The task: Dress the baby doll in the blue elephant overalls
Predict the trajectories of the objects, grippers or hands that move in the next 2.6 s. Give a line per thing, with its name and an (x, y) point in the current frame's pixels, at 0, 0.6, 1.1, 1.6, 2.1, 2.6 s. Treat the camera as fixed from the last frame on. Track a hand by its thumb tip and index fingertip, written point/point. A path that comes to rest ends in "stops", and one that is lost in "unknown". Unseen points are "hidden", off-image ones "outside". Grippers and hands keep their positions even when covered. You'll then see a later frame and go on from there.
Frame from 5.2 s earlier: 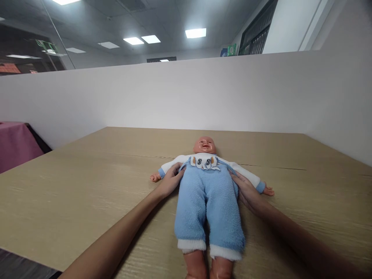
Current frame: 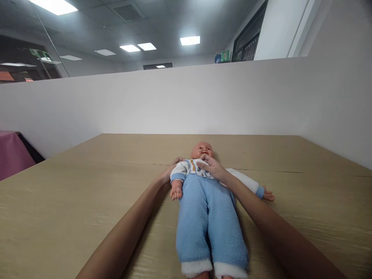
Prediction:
right hand: (197, 163)/(201, 163) (197, 162)/(201, 163) (196, 162)/(200, 163) (200, 165)/(206, 165) (247, 192)/(249, 179) (254, 194)/(257, 182)

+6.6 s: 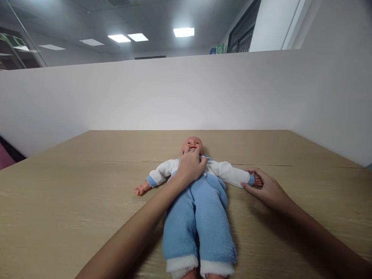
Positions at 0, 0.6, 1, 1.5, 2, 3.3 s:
left hand: (204, 157)/(202, 158) (199, 157)/(197, 156) (175, 162)/(175, 160) (173, 173)/(174, 175) (172, 173)/(171, 178) (226, 179)/(225, 165)
right hand: (243, 184)/(244, 174) (240, 188)/(241, 175) (235, 185)/(233, 169) (217, 177)/(219, 186) (223, 173)/(224, 176) (239, 179)/(237, 166)

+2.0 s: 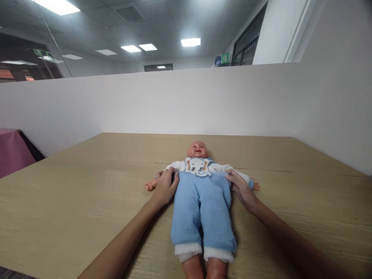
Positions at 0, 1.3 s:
left hand: (178, 173)/(178, 178) (228, 181)/(228, 168)
right hand: (226, 175)/(226, 178) (240, 181)/(239, 169)

